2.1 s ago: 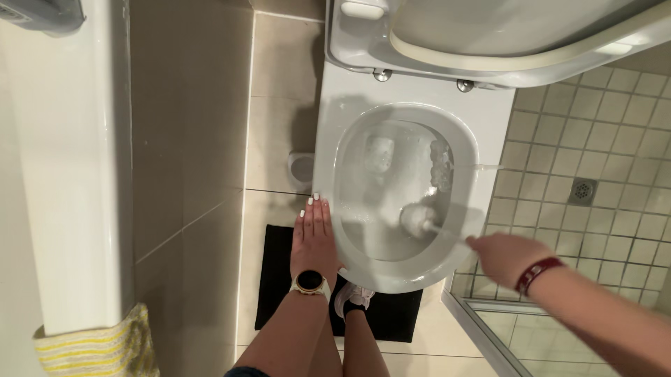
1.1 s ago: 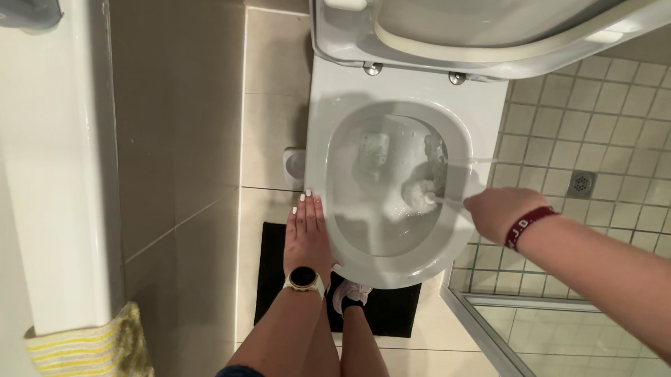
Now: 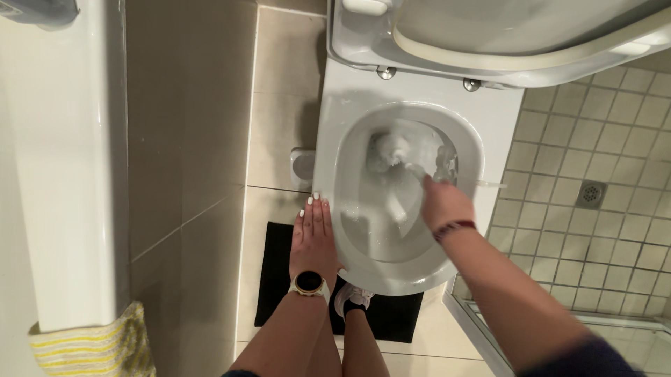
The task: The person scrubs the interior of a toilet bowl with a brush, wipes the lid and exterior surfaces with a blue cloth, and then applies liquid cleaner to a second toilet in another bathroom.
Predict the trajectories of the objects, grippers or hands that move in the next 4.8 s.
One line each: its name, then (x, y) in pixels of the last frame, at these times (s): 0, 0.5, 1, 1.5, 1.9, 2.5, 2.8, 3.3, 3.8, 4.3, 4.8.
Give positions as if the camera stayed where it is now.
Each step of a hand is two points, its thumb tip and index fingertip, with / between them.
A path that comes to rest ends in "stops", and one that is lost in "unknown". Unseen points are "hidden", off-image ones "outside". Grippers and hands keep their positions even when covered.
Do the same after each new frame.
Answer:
white toilet brush: (407, 164) (388, 166) (390, 161) (383, 169) (384, 168) (382, 167) (398, 200) (367, 260) (373, 255) (376, 256) (447, 163)
right hand: (435, 196)/(428, 184) (406, 194)/(405, 188) (395, 185)/(398, 179) (393, 210)/(400, 196) (392, 197)/(393, 188) (385, 196)/(381, 200) (436, 253)/(426, 225) (407, 320)/(397, 285) (421, 299)/(408, 278) (425, 280)/(410, 268) (480, 189)/(471, 191)

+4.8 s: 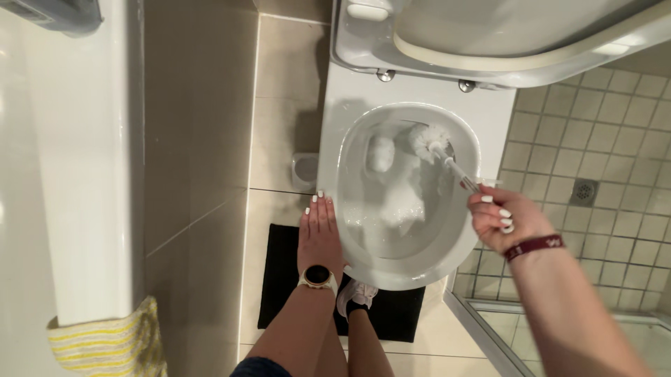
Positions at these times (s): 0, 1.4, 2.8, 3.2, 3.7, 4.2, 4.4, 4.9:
white toilet brush: (446, 158) (412, 230) (418, 223) (426, 205) (398, 168) (406, 186) (403, 168) (390, 194)
left hand: (346, 257)/(324, 197) (519, 156)/(528, 81) outside outside unknown
right hand: (478, 182)/(469, 185) (425, 268)/(426, 246) (420, 272)/(424, 259) (435, 254)/(436, 244) (412, 202)/(414, 206) (414, 199)/(418, 200) (409, 198)/(413, 190) (403, 243)/(407, 222)

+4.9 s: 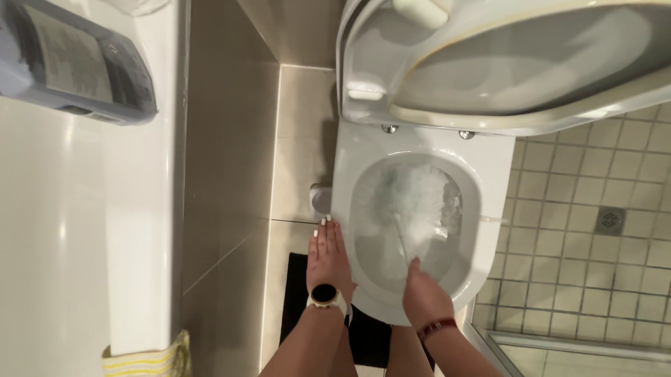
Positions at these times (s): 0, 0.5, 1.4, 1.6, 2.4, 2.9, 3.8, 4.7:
white toilet brush: (401, 230) (399, 215) (393, 267) (399, 293) (408, 197) (445, 195) (435, 193) (391, 208)
left hand: (354, 283)/(332, 225) (338, 259)/(333, 222) (348, 278)/(333, 221) (351, 282)/(330, 223) (350, 286)/(327, 228) (349, 280)/(329, 226) (349, 277)/(330, 228) (341, 292)/(306, 242)
right hand: (414, 279)/(418, 257) (403, 240)/(407, 244) (413, 312)/(410, 289) (453, 341)/(438, 320) (416, 232)/(415, 235) (471, 220)/(450, 211) (450, 202)/(441, 201) (392, 233)/(392, 218)

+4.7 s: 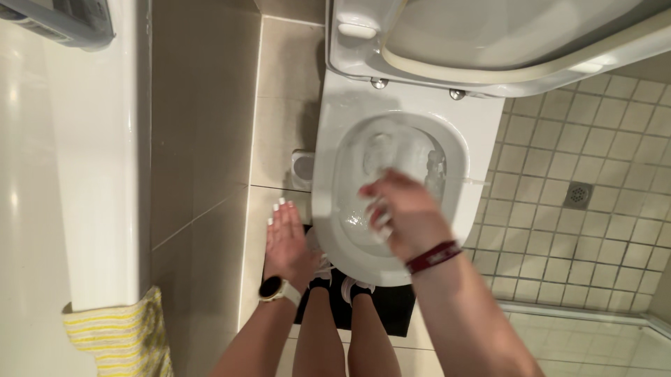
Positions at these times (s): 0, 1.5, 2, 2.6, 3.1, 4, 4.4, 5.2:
white toilet brush: (377, 165) (399, 180) (386, 168) (388, 162) (404, 177) (401, 244) (418, 167) (407, 238)
left hand: (322, 254)/(288, 203) (338, 258)/(312, 198) stops
right hand: (377, 190)/(378, 177) (440, 223)/(428, 199) (396, 197)/(397, 181) (401, 181)/(400, 172) (449, 208)/(438, 193) (447, 263)/(432, 253) (443, 191)/(427, 185) (448, 254)/(440, 251)

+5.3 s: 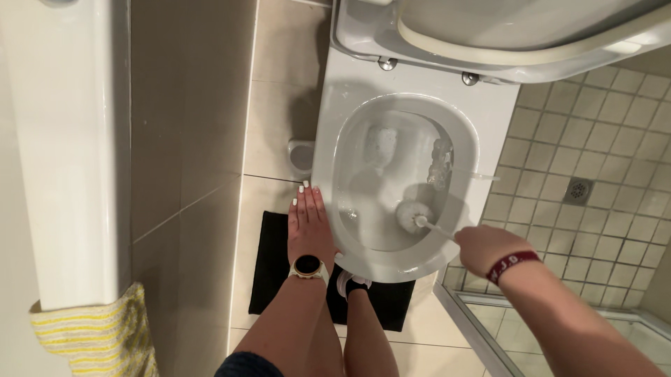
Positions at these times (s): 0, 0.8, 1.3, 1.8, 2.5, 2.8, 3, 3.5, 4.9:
white toilet brush: (428, 224) (379, 245) (383, 154) (394, 168) (381, 175) (386, 151) (382, 156) (416, 229) (427, 229)
left hand: (339, 250)/(311, 188) (338, 249)/(312, 189) (339, 251)/(311, 189) (336, 246)/(311, 188) (336, 251)/(310, 188) (338, 249)/(312, 188) (340, 249)/(311, 188) (341, 259)/(320, 202) (348, 287)/(346, 241)
right hand: (466, 250)/(455, 247) (417, 264)/(407, 249) (400, 185)/(395, 178) (423, 202)/(415, 185) (398, 222)/(398, 205) (396, 168)/(396, 170) (400, 182)/(392, 183) (448, 287)/(457, 293) (453, 288)/(456, 295)

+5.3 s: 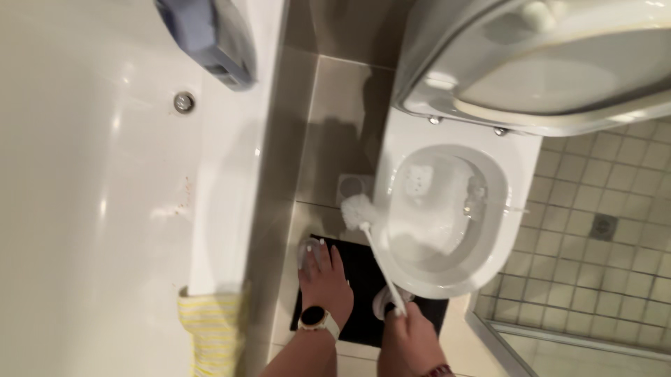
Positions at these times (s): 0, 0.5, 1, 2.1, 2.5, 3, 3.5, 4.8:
white toilet brush: (374, 246) (358, 200) (344, 179) (334, 61) stops
toilet brush holder: (353, 187) (353, 187) (340, 177) (336, 76) stops
blue cloth: hidden hidden hidden hidden outside outside hidden (509, 156)
left hand: (347, 281)/(331, 247) (319, 277)/(319, 253) (324, 280)/(323, 261) (349, 259)/(345, 242) (388, 234)/(398, 167) outside unknown
right hand: (401, 313)/(403, 312) (360, 235)/(362, 238) (351, 197)/(355, 199) (357, 120)/(367, 108) (503, 169)/(516, 130) outside unknown

